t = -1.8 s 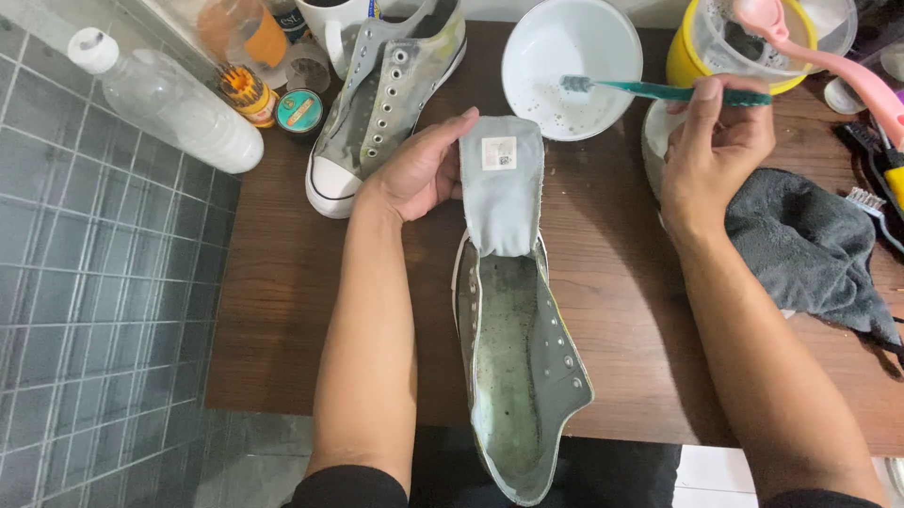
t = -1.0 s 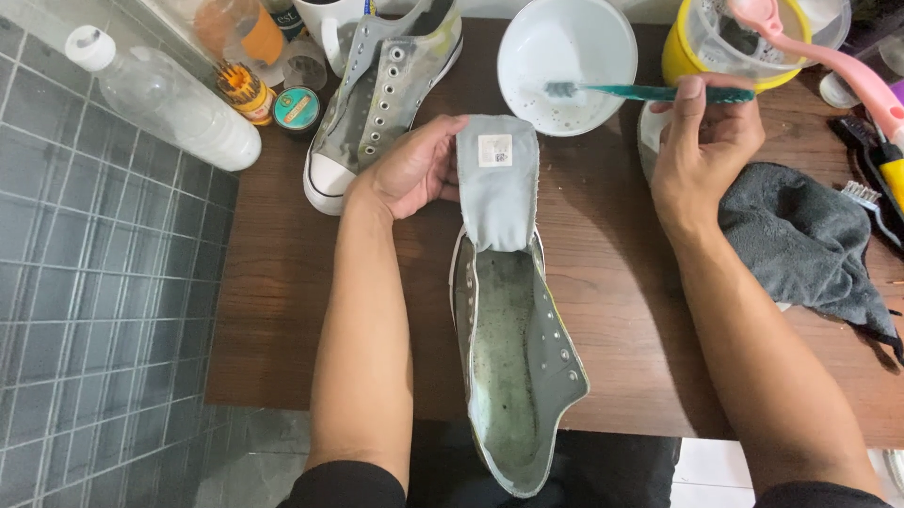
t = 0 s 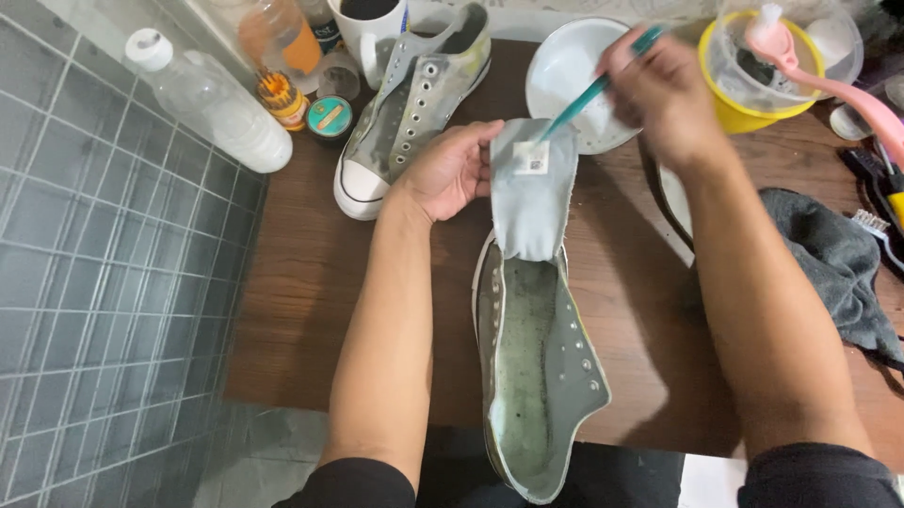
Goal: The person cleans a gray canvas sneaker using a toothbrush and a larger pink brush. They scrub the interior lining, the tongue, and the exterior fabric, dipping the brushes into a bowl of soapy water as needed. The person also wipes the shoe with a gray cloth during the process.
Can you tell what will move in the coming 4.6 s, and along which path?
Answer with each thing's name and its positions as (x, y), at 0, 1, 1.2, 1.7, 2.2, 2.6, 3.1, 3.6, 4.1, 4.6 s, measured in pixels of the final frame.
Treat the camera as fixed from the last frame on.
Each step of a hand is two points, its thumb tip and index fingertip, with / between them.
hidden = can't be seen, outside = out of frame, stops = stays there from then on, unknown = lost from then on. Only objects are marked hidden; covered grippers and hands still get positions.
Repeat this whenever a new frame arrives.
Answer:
teal toothbrush: (590, 93) (585, 91) (577, 98) (588, 103) (595, 95) (615, 79) (608, 84) (622, 82) (609, 84) (601, 93)
right hand: (613, 54)/(610, 73) (601, 54)/(607, 70) (589, 59)/(593, 85) (603, 64)/(608, 90) (612, 56)/(616, 80) (636, 39)/(647, 67) (622, 47)/(627, 68) (641, 42)/(644, 73) (620, 61)/(630, 69) (613, 57)/(619, 77)

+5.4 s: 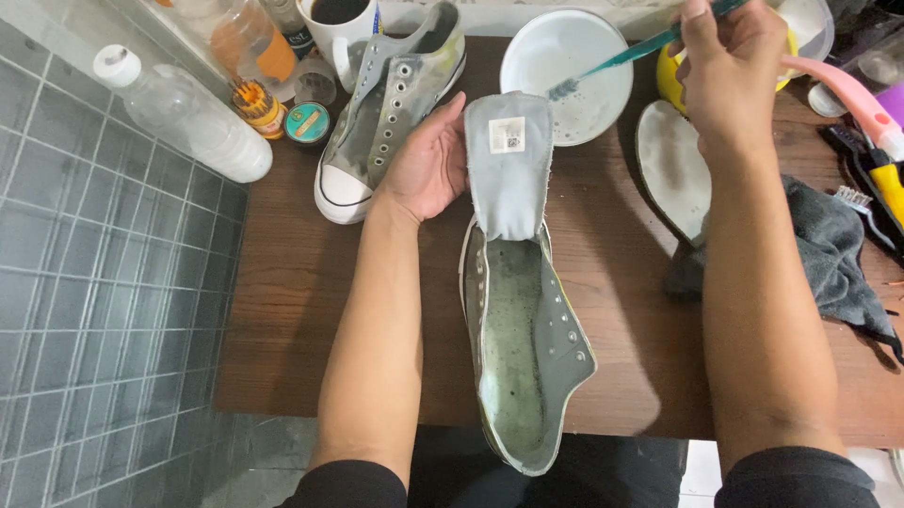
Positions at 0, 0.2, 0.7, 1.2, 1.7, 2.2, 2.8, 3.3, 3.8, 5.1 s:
teal toothbrush: (647, 47) (643, 58) (660, 39) (612, 53) (611, 58) (603, 61) (586, 72) (631, 47) (628, 52) (650, 52)
left hand: (464, 97)/(505, 111) (462, 106)/(516, 99) (475, 116)/(506, 116) (497, 149)/(500, 141) (470, 95)/(513, 106) (472, 106)/(510, 99) (466, 101)/(519, 93) (468, 105)/(497, 106) stops
right hand: outside/(684, 27) (670, 18)/(660, 39) outside/(713, 24) (658, 7)/(653, 36) (645, 20)/(645, 41) (640, 19)/(630, 43) (635, 24)/(632, 51) outside/(677, 29) (681, 6)/(666, 32) (680, 13)/(683, 32)

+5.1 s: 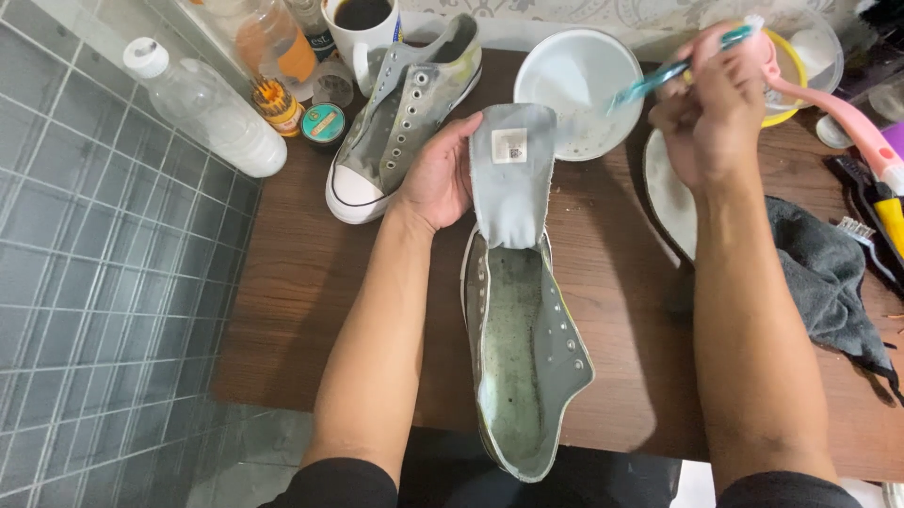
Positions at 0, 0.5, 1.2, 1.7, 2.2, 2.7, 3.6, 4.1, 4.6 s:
teal toothbrush: (664, 75) (633, 68) (661, 68) (654, 57) (617, 106) (653, 89) (616, 81) (619, 81) (604, 88)
left hand: (480, 116)/(516, 116) (483, 116)/(517, 120) (483, 114)/(513, 118) (485, 116)/(512, 119) (482, 112)/(510, 118) (477, 113)/(509, 113) (517, 152)/(518, 141) (522, 147)/(525, 140) (523, 148)/(531, 130)
right hand: (695, 39)/(697, 57) (693, 33)/(673, 56) (692, 34)/(689, 57) (690, 27)/(683, 47) (649, 66)/(645, 83) (684, 52)/(675, 68) (674, 35)/(661, 61) (685, 35)/(673, 59) (657, 42)/(649, 66)

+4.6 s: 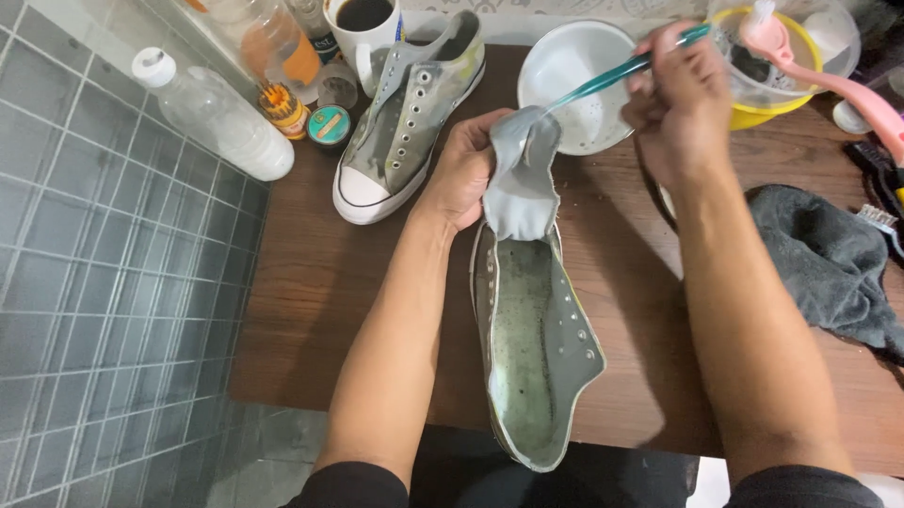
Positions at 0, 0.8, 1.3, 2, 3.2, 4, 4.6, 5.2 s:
teal toothbrush: (607, 79) (603, 86) (651, 74) (665, 54) (616, 79) (559, 39) (554, 50) (564, 43)
left hand: (527, 143)/(534, 124) (530, 128)/(528, 142) (515, 130)/(514, 132) (538, 144)/(542, 144) (537, 140)/(550, 130) (507, 116)/(521, 117) (517, 116)/(515, 128) (512, 110)/(520, 120)
right hand: (660, 30)/(652, 54) (641, 45)/(634, 67) (681, 34)/(670, 53) outside/(747, 19) (652, 30)/(642, 60) outside/(577, 13) outside/(572, 28) outside/(591, 8)

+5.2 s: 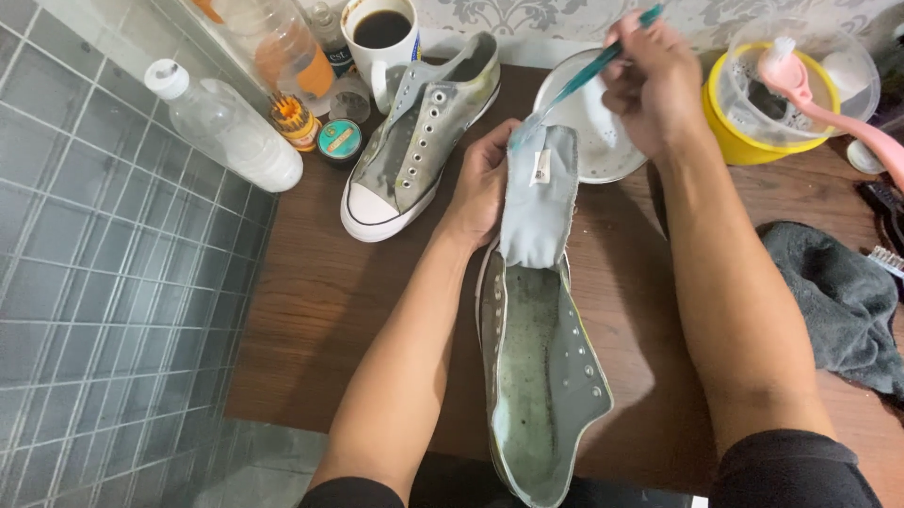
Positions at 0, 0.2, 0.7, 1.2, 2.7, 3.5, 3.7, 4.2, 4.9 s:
teal toothbrush: (586, 75) (581, 88) (583, 80) (601, 70) (601, 73) (646, 58) (662, 44) (669, 35) (591, 95)
left hand: (532, 142)/(539, 151) (534, 144)/(535, 154) (538, 145)/(537, 152) (534, 134)/(538, 151) (547, 150)/(547, 149) (523, 148)/(534, 146) (521, 148)/(531, 141) (522, 155)/(524, 142) (533, 167)/(535, 146)
right hand: (623, 16)/(616, 43) (603, 36)/(598, 62) (605, 34)/(602, 57) (650, 7)/(628, 34) (632, 20)/(620, 48) (680, 13)/(674, 42) outside/(697, 18) (690, 13)/(693, 16) (612, 53)/(603, 86)

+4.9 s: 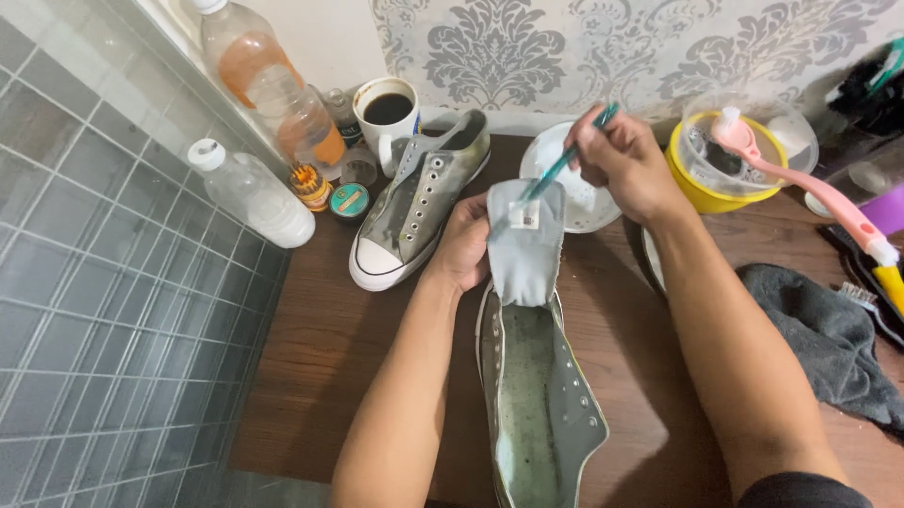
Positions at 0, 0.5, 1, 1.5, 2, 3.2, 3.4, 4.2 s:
teal toothbrush: (565, 159) (570, 167) (607, 143) (609, 151) (652, 121) (602, 115) (606, 121) (627, 144)
left hand: (521, 220)/(521, 202) (510, 205)/(521, 202) (487, 179)/(535, 183) (488, 181)/(527, 191) (488, 182)/(528, 191) (493, 187)/(520, 191) stops
right hand: (579, 127)/(574, 152) (574, 143)/(571, 162) (619, 117)/(627, 130) (618, 121)/(619, 139) (669, 93)/(674, 109) (648, 79)/(637, 96) (638, 85)/(631, 105) (642, 105)/(643, 129)

